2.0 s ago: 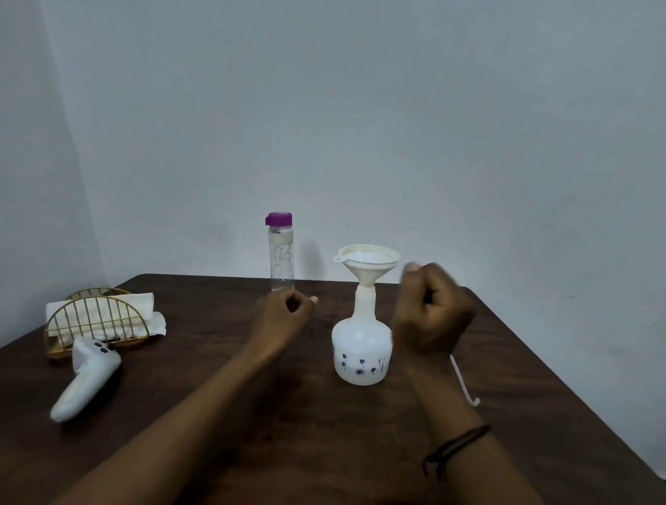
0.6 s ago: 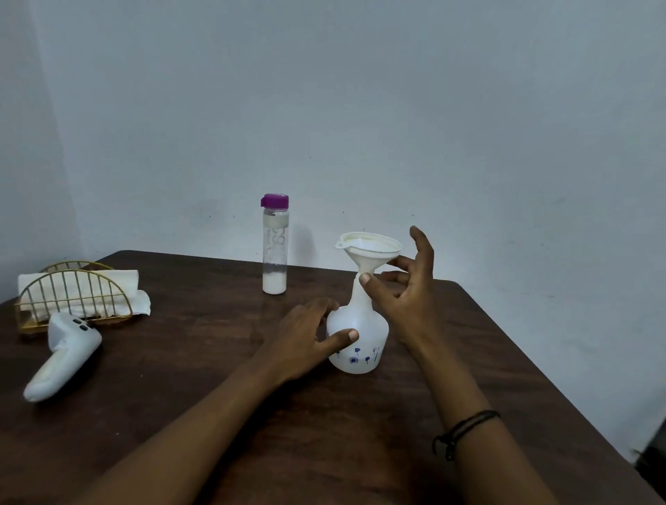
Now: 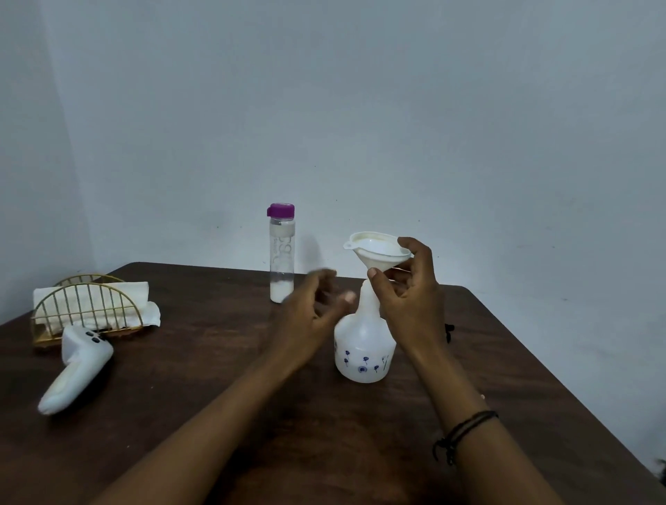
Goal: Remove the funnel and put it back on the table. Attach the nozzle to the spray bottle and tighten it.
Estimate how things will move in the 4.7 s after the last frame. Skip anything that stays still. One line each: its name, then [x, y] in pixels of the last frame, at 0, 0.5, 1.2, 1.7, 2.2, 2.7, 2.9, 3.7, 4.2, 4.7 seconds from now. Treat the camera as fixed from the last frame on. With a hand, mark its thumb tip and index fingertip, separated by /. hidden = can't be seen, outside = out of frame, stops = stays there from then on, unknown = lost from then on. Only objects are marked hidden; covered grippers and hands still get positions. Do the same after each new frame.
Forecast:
white plastic funnel: [378, 251] [380, 253] [337, 248] [331, 285] [331, 284] [321, 288] stops
black spray nozzle with tube: [447, 331] [447, 331] [447, 331] [447, 331] [430, 329] [420, 327] [408, 321] [525, 207] [479, 208] [379, 266]
left hand: [354, 292]/[340, 273] [350, 239]/[356, 262] [322, 246]/[333, 256] [311, 275]/[318, 275] [311, 261]/[323, 277] [384, 339]/[366, 311] [385, 345]/[365, 323] [383, 346]/[364, 319] [384, 347]/[368, 320] [386, 348]/[370, 313]
right hand: [372, 270]/[397, 241] [372, 271]/[401, 235] [360, 293]/[407, 247] [350, 294]/[402, 252] [447, 279]/[447, 276] [426, 337]/[431, 325] [416, 327]/[417, 321] [484, 209]/[502, 201] [443, 223]/[464, 213] [365, 279]/[365, 269]

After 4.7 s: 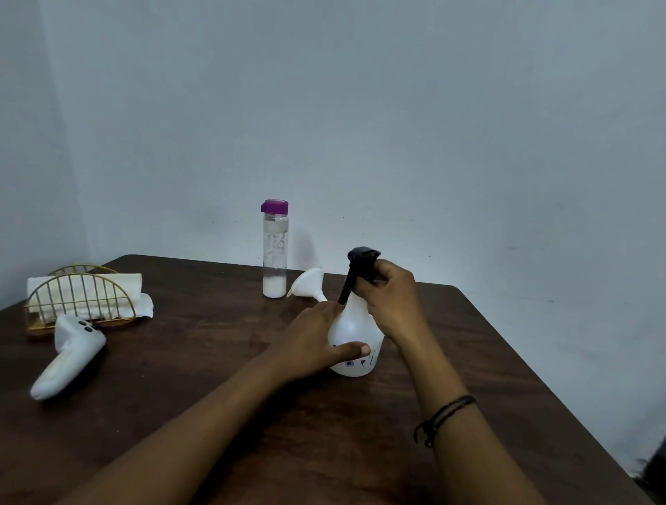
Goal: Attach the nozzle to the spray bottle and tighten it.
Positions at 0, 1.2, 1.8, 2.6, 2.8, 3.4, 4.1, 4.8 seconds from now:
black spray nozzle with tube: [362, 263] [354, 257] [352, 254] [349, 253] [347, 254] [353, 260] [368, 271] [390, 332]
white spray bottle with blue flowers: [356, 337] [351, 337] [349, 337] [347, 338] [347, 341] [352, 347] [395, 377] [508, 403]
left hand: [370, 342]/[357, 309] [369, 341]/[350, 305] [369, 342]/[346, 313] [366, 350]/[349, 314] [367, 354]/[360, 312] [371, 365]/[364, 314] [294, 301]/[290, 314] [278, 303]/[271, 314]
right hand: [352, 276]/[352, 266] [359, 278]/[362, 277] [351, 274]/[353, 272] [348, 276]/[341, 277] [343, 279]/[336, 278] [341, 281]/[347, 275] [355, 312]/[341, 305] [392, 368]/[400, 378]

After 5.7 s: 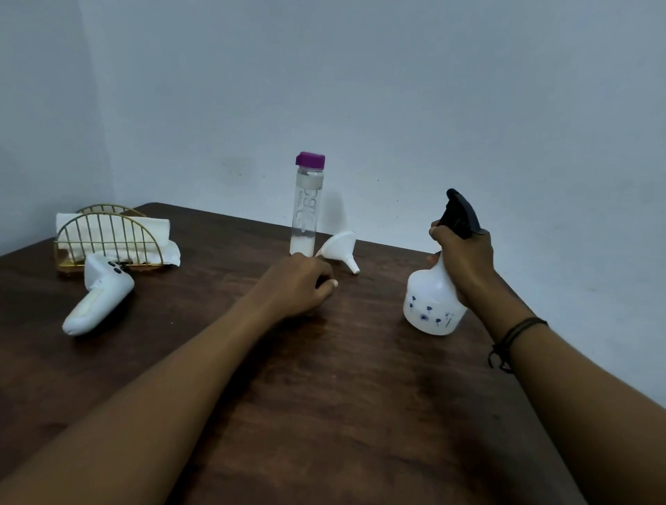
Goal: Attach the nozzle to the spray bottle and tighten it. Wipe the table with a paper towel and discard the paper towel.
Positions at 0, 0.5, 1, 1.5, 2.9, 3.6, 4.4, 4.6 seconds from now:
white spray bottle with blue flowers: [437, 297] [428, 287] stops
folded white paper towel: [112, 232] [112, 232] [112, 232] [112, 232] [161, 215] [295, 251] [318, 328] [358, 314]
left hand: [336, 280]/[327, 286] [339, 280]/[330, 287] [323, 261]/[316, 266] [205, 233]/[213, 233] [166, 223]/[154, 215] [280, 253]/[289, 239] [274, 273]/[298, 236] [279, 268]/[295, 230]
right hand: [433, 232]/[433, 233] [420, 221]/[432, 235] [337, 260]/[341, 261] [237, 233]/[231, 238] [201, 207]/[205, 189] [323, 245]/[314, 238] [311, 372]/[301, 335] [342, 344]/[339, 314]

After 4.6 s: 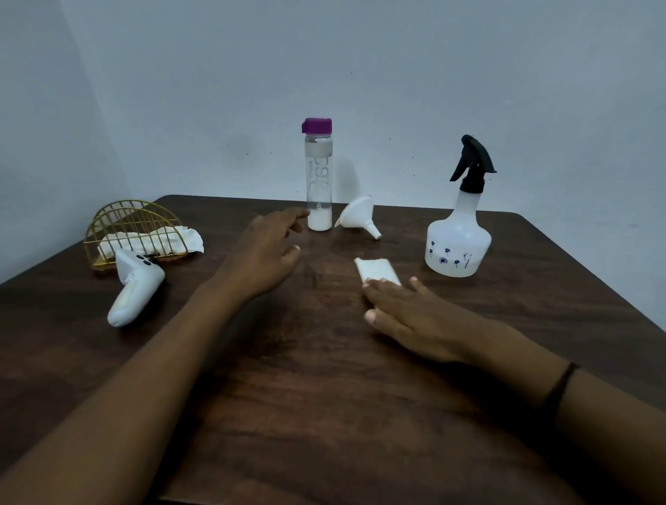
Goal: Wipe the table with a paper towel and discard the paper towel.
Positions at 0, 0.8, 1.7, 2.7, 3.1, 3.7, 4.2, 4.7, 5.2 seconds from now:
folded white paper towel: [381, 281] [400, 284] [293, 302] [339, 340] [365, 313] [396, 292] [366, 300] [376, 297] [373, 291]
left hand: [297, 245]/[307, 206] [302, 245]/[315, 212] [280, 236]/[296, 207] [315, 255]/[330, 239] [328, 268]/[337, 261] [329, 269]/[335, 265] [337, 284]/[350, 273] [346, 288]/[343, 282] [347, 275]/[353, 258]
right hand: [369, 312]/[362, 284] [404, 300]/[384, 284] [300, 323]/[272, 309] [348, 373]/[308, 339] [380, 337]/[348, 310] [379, 319]/[382, 285] [388, 320]/[360, 298] [395, 305]/[387, 285] [386, 309]/[377, 292]

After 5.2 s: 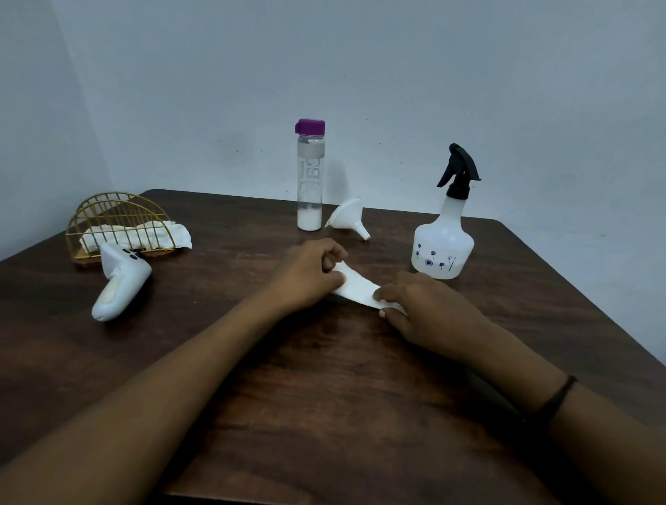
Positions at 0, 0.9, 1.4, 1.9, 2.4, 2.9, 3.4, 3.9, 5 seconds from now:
folded white paper towel: [366, 291] [364, 311] [371, 278] [379, 271] [378, 324] [406, 322] [427, 347] [563, 341] [653, 455]
left hand: [340, 274]/[347, 258] [339, 276]/[339, 267] [335, 261]/[334, 244] [334, 262]/[331, 248] [331, 261]/[332, 250] [375, 298]/[375, 284] [399, 333]/[389, 327] [530, 315]/[532, 308] outside
right hand: [378, 308]/[369, 292] [388, 298]/[373, 295] [388, 301]/[359, 285] [353, 281]/[365, 281] [358, 362]/[349, 313] [403, 341]/[388, 313] [451, 352]/[466, 357] [610, 339]/[605, 337] outside

